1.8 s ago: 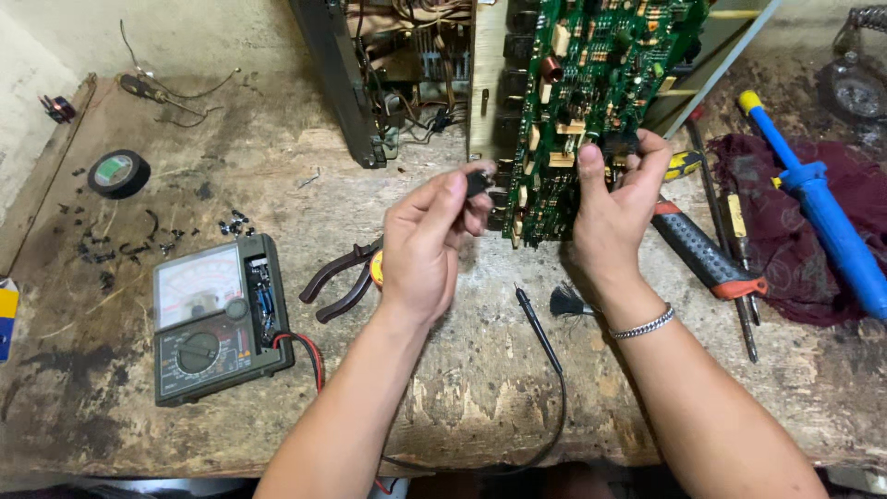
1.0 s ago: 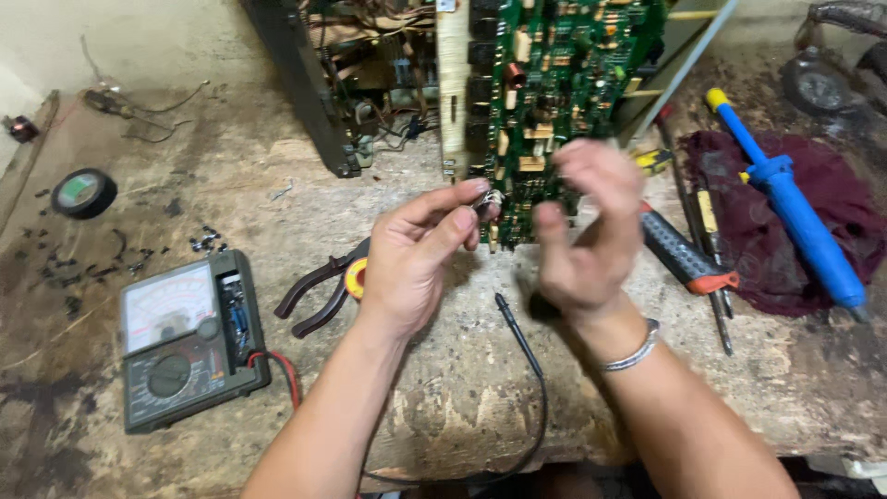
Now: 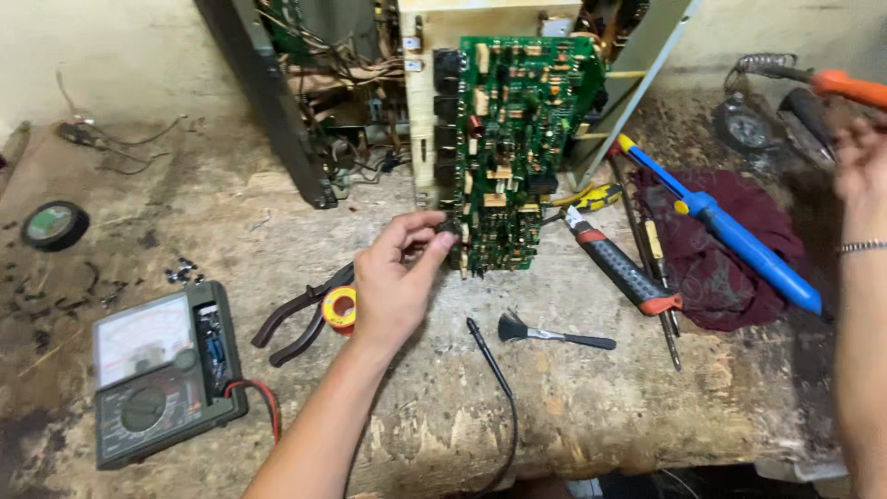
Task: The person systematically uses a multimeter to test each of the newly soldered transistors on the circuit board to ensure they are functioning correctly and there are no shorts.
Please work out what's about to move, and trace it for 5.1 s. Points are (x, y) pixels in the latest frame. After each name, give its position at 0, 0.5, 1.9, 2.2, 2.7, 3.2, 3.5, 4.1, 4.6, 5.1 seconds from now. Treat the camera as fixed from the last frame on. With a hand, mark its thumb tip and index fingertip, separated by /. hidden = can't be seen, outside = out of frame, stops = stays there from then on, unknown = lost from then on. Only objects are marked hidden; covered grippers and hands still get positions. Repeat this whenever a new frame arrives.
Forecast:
small black transistor: (448, 227) (434, 221) (427, 218) (427, 218) (422, 216) (419, 216) (417, 214) (417, 216) (390, 209) (318, 193)
orange-handled soldering iron: (832, 83) hidden (584, 240) (579, 241) (576, 242) (566, 244) (566, 243) (560, 246) (559, 249) (501, 284)
left hand: (449, 239)/(440, 213) (439, 230)/(432, 220) (427, 228)/(421, 210) (426, 228)/(421, 212) (423, 226)/(418, 208) (419, 226)/(415, 205) (415, 224)/(412, 203) (413, 223)/(411, 204) (385, 214)/(386, 193) (318, 203)/(308, 179)

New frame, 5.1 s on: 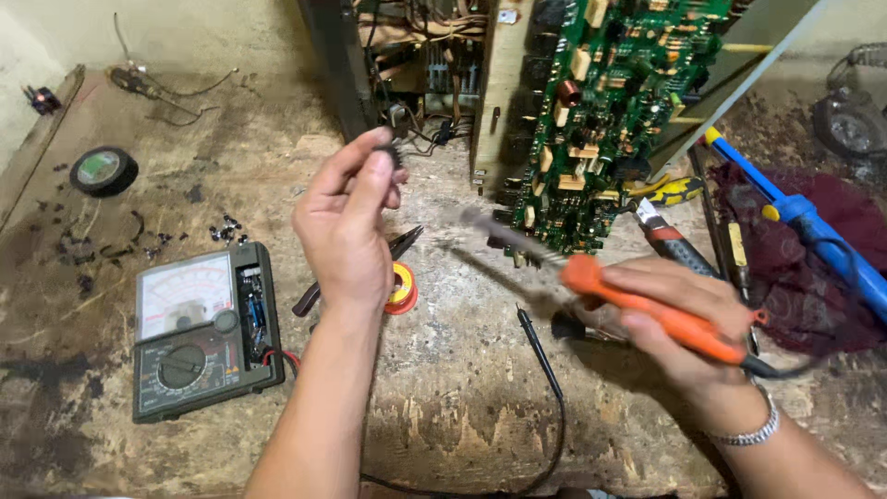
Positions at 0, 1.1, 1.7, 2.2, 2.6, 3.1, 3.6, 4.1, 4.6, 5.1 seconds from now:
small black transistor: (388, 154) (447, 176) (449, 177) (443, 173) (416, 160) (387, 164) (443, 259) stops
orange-handled soldering iron: (596, 279) (644, 276) (642, 275) (639, 271) (609, 270) (558, 350) (629, 342) (608, 358) stops
left hand: (388, 164)/(380, 137) (443, 176)/(439, 152) (444, 176)/(443, 153) (440, 174)/(436, 151) (413, 168)/(403, 149) (393, 177)/(379, 156) (450, 266)/(439, 252) stops
right hand: (622, 315)/(613, 279) (693, 323)/(685, 278) (689, 321)/(679, 276) (685, 316)/(674, 271) (646, 307)/(638, 273) (568, 398)/(569, 356) (668, 401)/(663, 352) (647, 418)/(637, 370) (644, 415)/(636, 369) (641, 412)/(632, 368)

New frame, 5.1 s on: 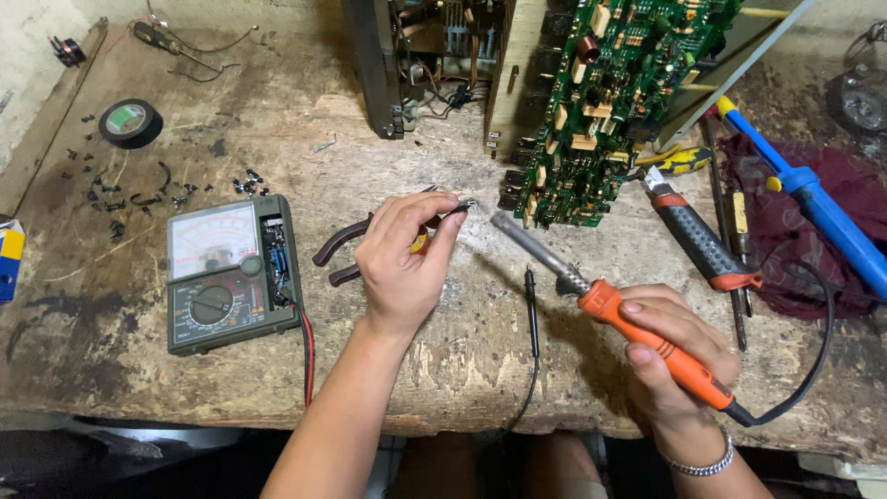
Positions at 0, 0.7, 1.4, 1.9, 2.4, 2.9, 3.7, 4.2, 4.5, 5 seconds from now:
small black transistor: (462, 207) (454, 202) (462, 206) (463, 208) (464, 209) (444, 203) (453, 215) (456, 214) (454, 215) (449, 219)
orange-handled soldering iron: (603, 302) (608, 314) (610, 312) (616, 310) (617, 309) (640, 304) (593, 337) (590, 337) (589, 337) (590, 329)
left hand: (463, 215)/(452, 206) (457, 213)/(446, 207) (463, 215)/(453, 209) (463, 216)/(455, 209) (464, 216)/(456, 208) (447, 210)/(435, 205) (461, 226)/(443, 229) (464, 224)/(445, 231) (464, 224)/(446, 232) (462, 225)/(445, 242)
right hand: (635, 349)/(629, 312) (632, 365)/(630, 327) (642, 363)/(635, 325) (654, 357)/(644, 319) (657, 355)/(648, 319) (678, 353)/(671, 315) (614, 396)/(614, 355) (610, 396)/(610, 358) (610, 395)/(610, 357) (609, 387)/(610, 349)

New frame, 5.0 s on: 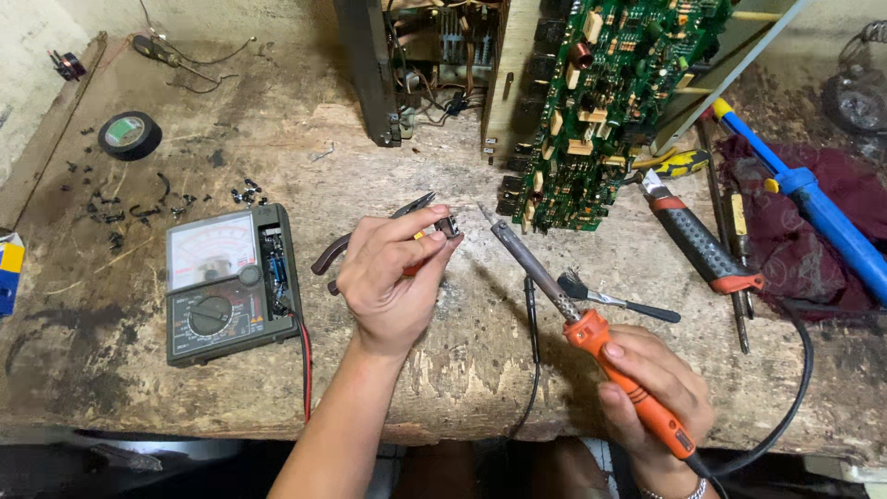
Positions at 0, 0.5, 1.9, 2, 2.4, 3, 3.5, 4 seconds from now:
left hand: (460, 231)/(442, 249) (454, 229)/(438, 247) (457, 229)/(440, 238) (456, 233)/(439, 235) (461, 235)/(444, 225) (463, 235)/(446, 226) (463, 236)/(447, 229) (466, 232)/(451, 234)
right hand: (610, 393)/(610, 354) (613, 400)/(618, 366) (630, 395)/(626, 359) (633, 397)/(628, 359) (635, 396)/(631, 356) (633, 394)/(628, 357) (634, 393)/(627, 355) (617, 394)/(611, 357)

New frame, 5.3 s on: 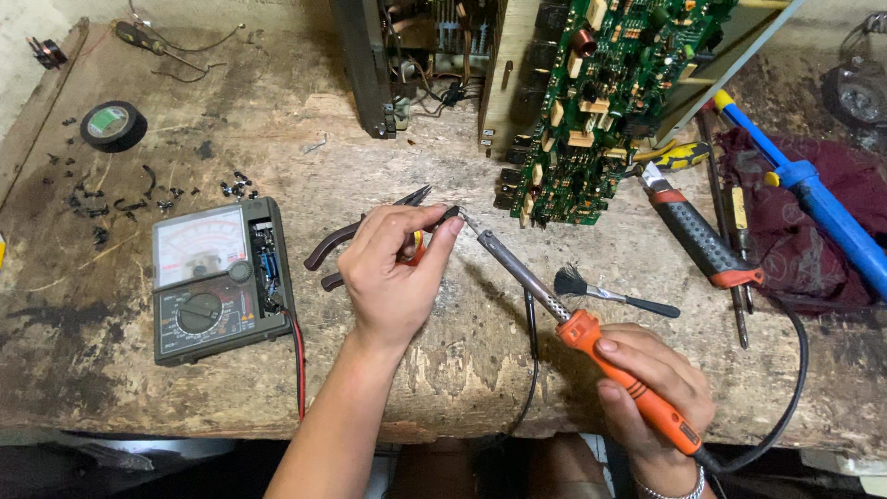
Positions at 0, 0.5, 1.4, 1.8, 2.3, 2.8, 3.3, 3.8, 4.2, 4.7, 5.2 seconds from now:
small black transistor: (449, 213) (461, 216) (453, 210) (461, 214) (455, 212) (454, 207) (439, 207) (472, 222) (535, 166) (529, 162) (545, 185)
orange-handled soldering iron: (582, 333) (585, 330) (587, 325) (580, 325) (581, 323) (825, 311) outside outside stops
black and orange utility knife: (696, 231) (696, 231) (696, 231) (696, 231) (696, 231) (696, 231) (696, 231) (696, 231) (715, 213) (614, 199) (614, 214)
left hand: (459, 222)/(441, 219) (467, 230)/(456, 230) (459, 223)/(444, 231) (467, 228)/(451, 234) (461, 225)/(447, 231) (448, 214)/(436, 213) (440, 225)/(423, 209) (477, 238)/(466, 208) (526, 188)/(522, 153) (521, 171)/(518, 146) (555, 202)/(548, 165)
right hand: (606, 386)/(603, 349) (606, 381)/(605, 346) (606, 376)/(608, 340) (599, 378)/(603, 342) (603, 373)/(604, 338) (827, 362)/(827, 338) outside outside/(874, 101) (692, 226)/(704, 193) (611, 217)/(607, 178) (589, 222)/(591, 189)

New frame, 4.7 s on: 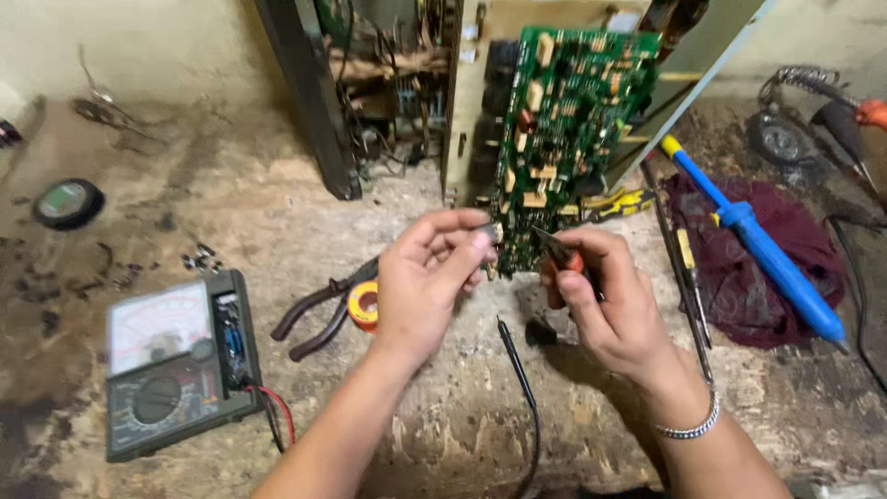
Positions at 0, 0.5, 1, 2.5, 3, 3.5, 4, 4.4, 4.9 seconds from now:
small black transistor: (489, 233) (506, 255) (503, 260) (544, 285) (400, 191) (323, 171) (312, 169) (329, 180) (345, 177)
black and orange utility knife: (571, 263) (573, 279) (569, 282) (587, 286) (666, 222) (640, 288) stops
dark-handled long-nose pliers: (330, 299) (330, 299) (330, 299) (330, 299) (330, 299) (330, 299) (338, 267) (386, 254) (448, 236)
left hand: (483, 242)/(478, 218) (517, 270)/(507, 237) (517, 271)/(503, 243) (543, 297)/(544, 273) (393, 200)/(389, 187) (326, 179)/(304, 171) (308, 180)/(287, 172) (328, 187)/(313, 179) (346, 188)/(332, 177)
right hand: (572, 278)/(564, 241) (552, 283)/(550, 253) (543, 281)/(537, 254) (554, 282)/(556, 282) (649, 218)/(670, 231) (403, 353)/(379, 341) (338, 337)/(353, 316) (363, 306)/(372, 276) (446, 262)/(457, 247)

